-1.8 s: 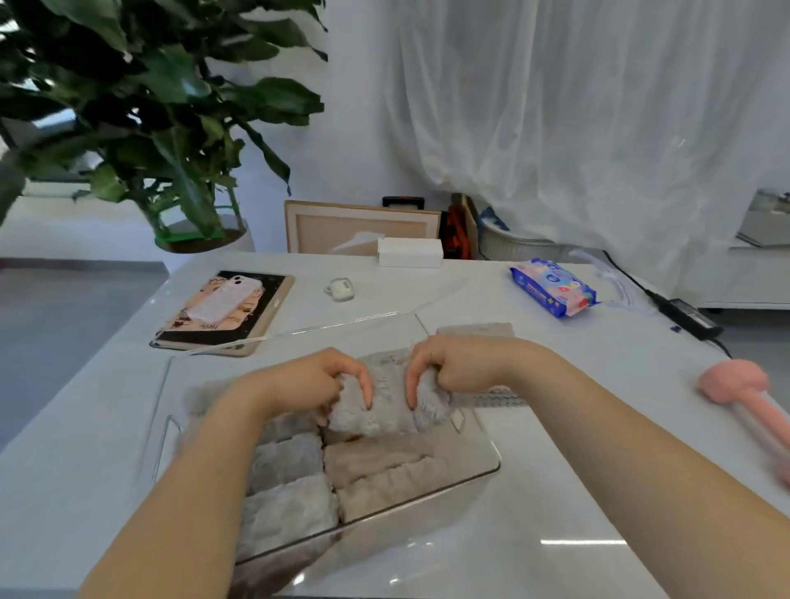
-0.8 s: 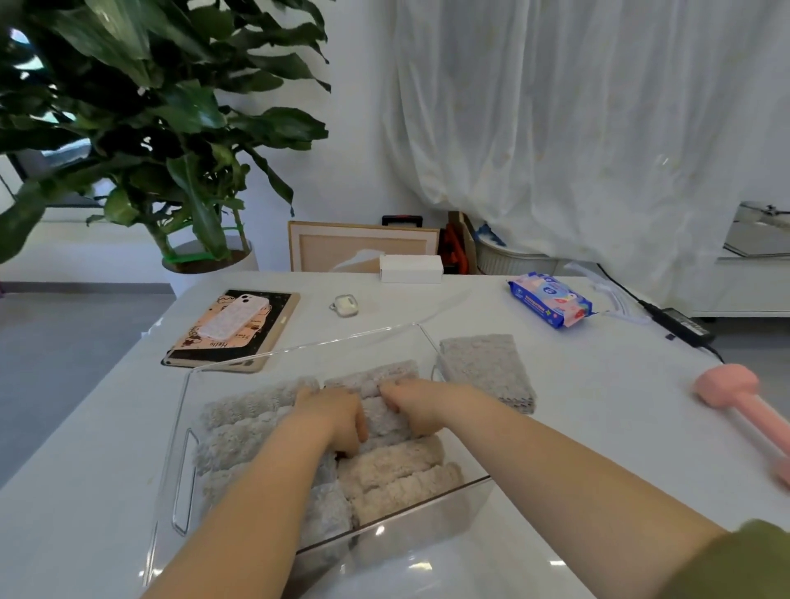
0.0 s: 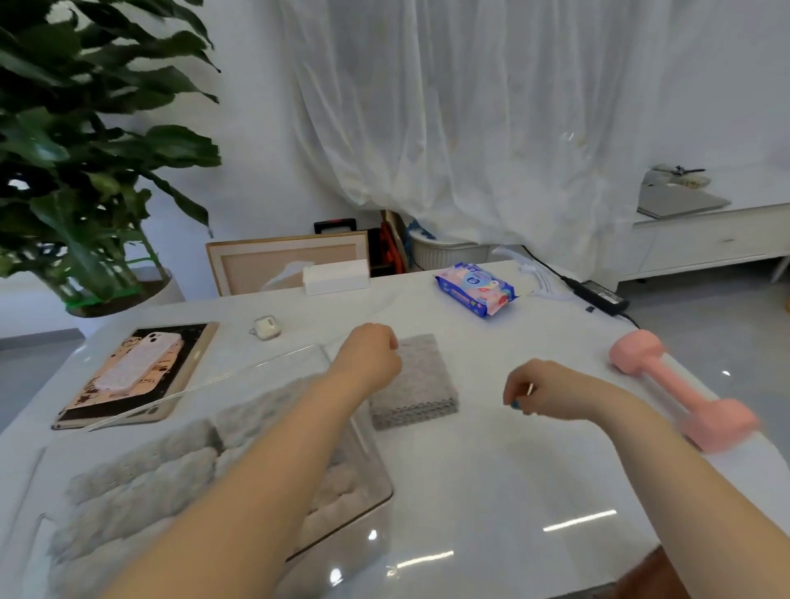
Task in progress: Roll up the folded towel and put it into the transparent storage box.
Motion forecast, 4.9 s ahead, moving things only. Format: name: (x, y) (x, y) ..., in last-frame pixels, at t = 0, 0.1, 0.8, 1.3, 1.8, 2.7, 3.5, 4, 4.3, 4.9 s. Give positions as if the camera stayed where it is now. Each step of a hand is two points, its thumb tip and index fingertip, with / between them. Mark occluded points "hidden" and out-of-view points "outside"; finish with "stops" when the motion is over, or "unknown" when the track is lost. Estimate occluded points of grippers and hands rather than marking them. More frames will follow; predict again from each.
gray textured towel: (410, 375) (417, 377) (478, 371) (500, 384) (336, 364) (288, 478) stops
gray textured towel: hidden hidden (401, 381) (401, 381) (401, 381) (401, 381) (401, 381) (414, 382) (423, 386) (525, 375)
left hand: (388, 349)/(395, 342) (407, 363)/(406, 342) (475, 387)/(464, 357) (494, 366)/(496, 369) (311, 363)/(324, 339) (236, 485)/(263, 487) (298, 415)/(300, 418) (408, 387)/(393, 365) (413, 401)/(405, 395) (512, 388)/(522, 363)
right hand: (523, 401)/(508, 406) (541, 419)/(528, 424) (487, 395)/(493, 363) (528, 374)/(512, 363) (386, 379)/(359, 341) (326, 467)/(323, 451) (433, 383)/(398, 411) (568, 444)/(546, 447) (540, 436)/(524, 437) (541, 386)/(535, 389)

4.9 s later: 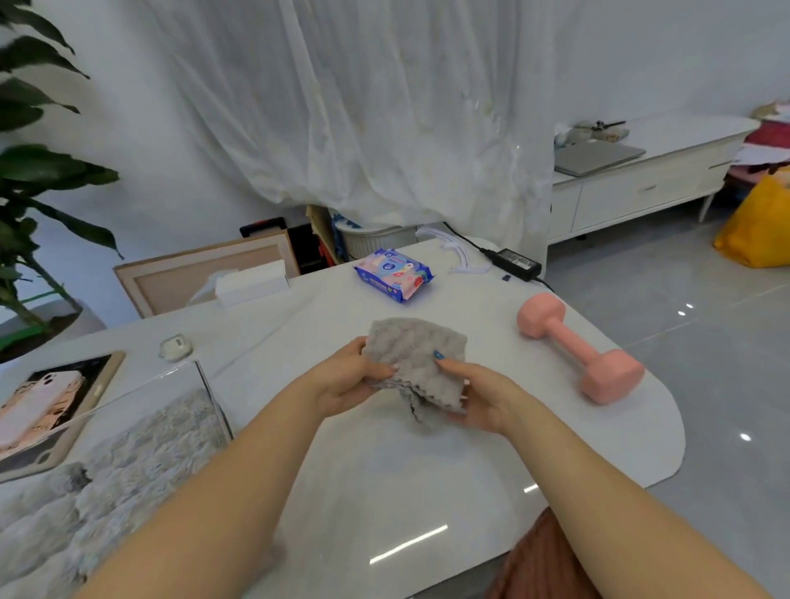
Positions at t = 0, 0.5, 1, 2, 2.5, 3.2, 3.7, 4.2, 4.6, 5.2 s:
gray textured towel: (142, 475) (142, 475) (142, 475) (142, 475) (341, 400) (337, 412) stops
gray textured towel: (130, 519) (130, 519) (130, 519) (130, 519) (361, 430) (386, 427) (388, 434) stops
gray textured towel: (416, 359) (422, 373) (385, 423) (209, 519) (402, 458) (425, 466) stops
transparent storage box: (93, 494) (93, 494) (93, 494) (93, 494) (320, 441) (357, 429) stops
left hand: (397, 376)/(409, 348) (409, 356)/(406, 361) (309, 437)/(327, 430) (159, 561)/(180, 557) (357, 492)/(373, 463) (293, 486)/(303, 467) (249, 537)/(274, 502) (269, 524)/(279, 461) (253, 508)/(262, 475) (267, 427)/(262, 393)
right hand: (431, 368)/(428, 372) (440, 372)/(427, 362) (429, 424)/(424, 412) (240, 508)/(242, 519) (457, 463)/(458, 472) (444, 452)/(436, 441) (455, 463)/(451, 454) (321, 491)/(322, 448) (324, 498)/(316, 473) (317, 421)/(310, 386)

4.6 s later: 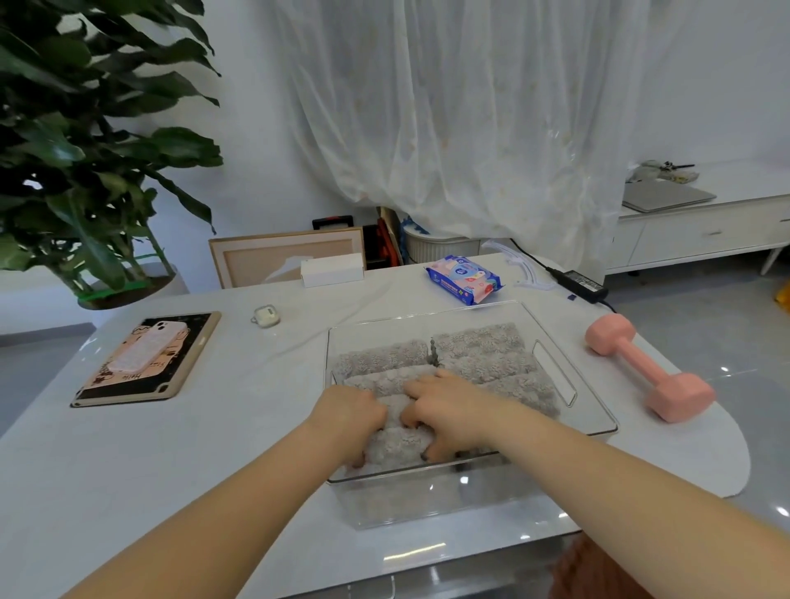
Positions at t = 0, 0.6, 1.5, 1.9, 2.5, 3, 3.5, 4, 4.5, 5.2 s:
gray textured towel: (516, 394) (516, 394) (516, 394) (516, 394) (516, 394) (513, 406) (509, 406) (488, 407) (507, 401) (507, 401)
left hand: (362, 450)/(367, 426) (377, 385)/(371, 358) (354, 400)/(361, 383) (480, 386)/(467, 356) (474, 385)/(471, 355) (470, 451)/(489, 423) (484, 452)/(497, 417) (400, 461)/(408, 398) (401, 401)/(381, 362) (337, 360)/(347, 390)
right hand: (425, 452)/(418, 430) (418, 388)/(409, 359) (444, 376)/(435, 359) (510, 374)/(491, 353) (513, 360)/(500, 354) (554, 428)/(538, 419) (556, 420)/(545, 413) (531, 433)/(508, 418) (523, 361)/(516, 352) (540, 326)/(538, 364)

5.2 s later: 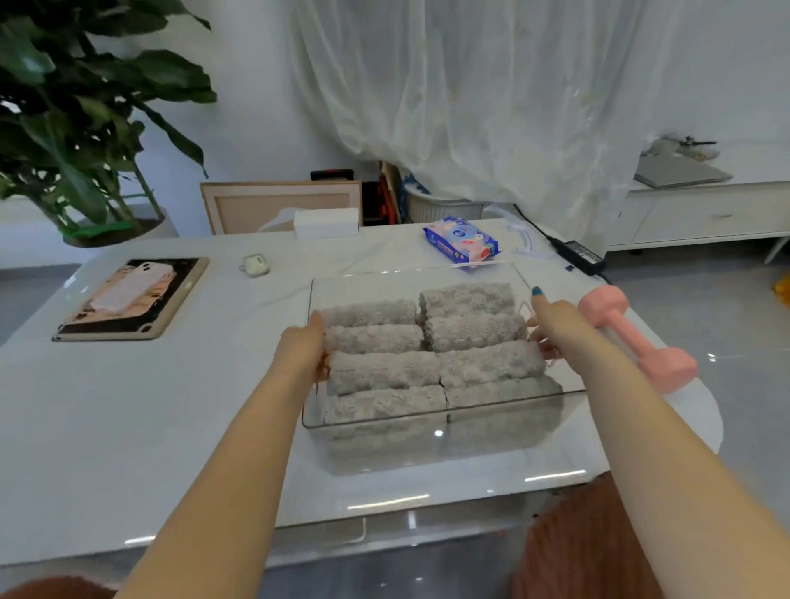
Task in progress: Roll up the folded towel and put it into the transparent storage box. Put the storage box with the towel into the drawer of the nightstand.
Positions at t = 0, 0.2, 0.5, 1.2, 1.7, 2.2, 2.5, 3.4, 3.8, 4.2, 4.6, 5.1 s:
gray textured towel: (475, 330) (475, 330) (464, 320) (451, 257) (407, 20) outside hidden hidden hidden hidden hidden hidden
gray textured towel: (490, 363) (490, 363) (483, 358) (471, 317) (444, 126) outside hidden hidden hidden hidden hidden hidden
gray textured towel: (502, 395) (502, 395) (480, 371) (489, 294) outside hidden hidden hidden hidden hidden hidden hidden
transparent storage box: (437, 361) (433, 352) (425, 342) (393, 273) outside hidden hidden hidden hidden hidden hidden hidden
left hand: (320, 308)/(329, 340) (326, 292)/(335, 326) (304, 281)/(323, 316) (276, 227)/(243, 250) outside unknown
right hand: (532, 290)/(526, 328) (529, 280)/(514, 319) (516, 273)/(526, 303) (518, 173)/(549, 192) outside outside unknown

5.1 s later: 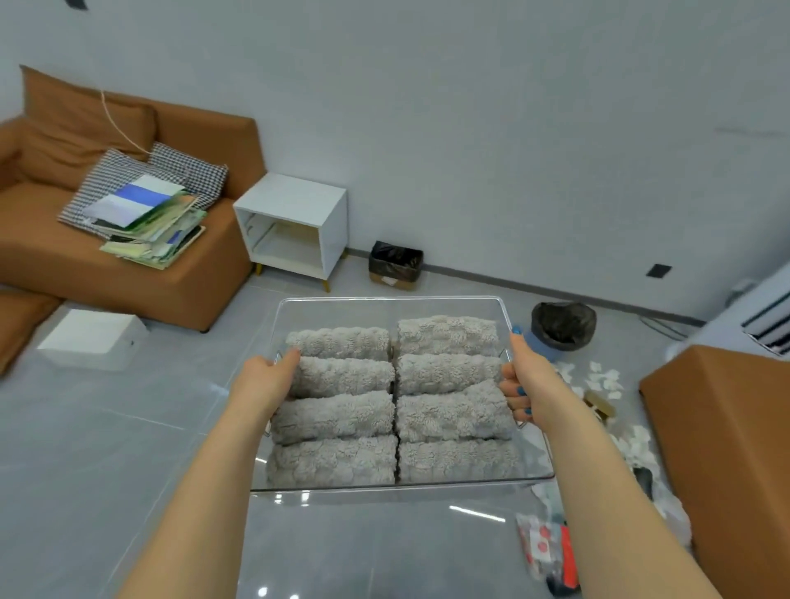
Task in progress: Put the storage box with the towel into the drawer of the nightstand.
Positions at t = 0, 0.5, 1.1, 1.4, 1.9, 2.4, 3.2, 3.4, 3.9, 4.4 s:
gray textured towel: (448, 372) (292, 255) (285, 191) (299, 185) (290, 232) (292, 251) (299, 250) stops
gray textured towel: (453, 415) (295, 281) (283, 206) (295, 197) (285, 241) (287, 260) (296, 258) (294, 255) stops
gray textured towel: (459, 461) (297, 307) (279, 221) (292, 207) (280, 249) (283, 268) (292, 267) (290, 264) (288, 264) (291, 258)
transparent storage box: (396, 398) (253, 274) (258, 200) (276, 190) (271, 235) (275, 252) (284, 254) (283, 252) (282, 251) (288, 247)
left hand: (295, 349)/(280, 378) (172, 247)/(163, 266) (210, 176)/(203, 187) (238, 174)/(234, 185) (243, 219)/(240, 225) (253, 239)/(249, 238) (258, 245)/(256, 235) (268, 251)/(257, 236) (257, 263)/(259, 241) (257, 251)/(270, 236)
right hand: (512, 326)/(523, 370) (339, 225)/(341, 248) (322, 181)/(317, 190) (328, 177)/(320, 183) (314, 229)/(302, 236) (301, 255)/(305, 257) (312, 258)/(323, 250) (312, 257)/(322, 248) (286, 273)/(301, 263) (308, 269)/(305, 257)

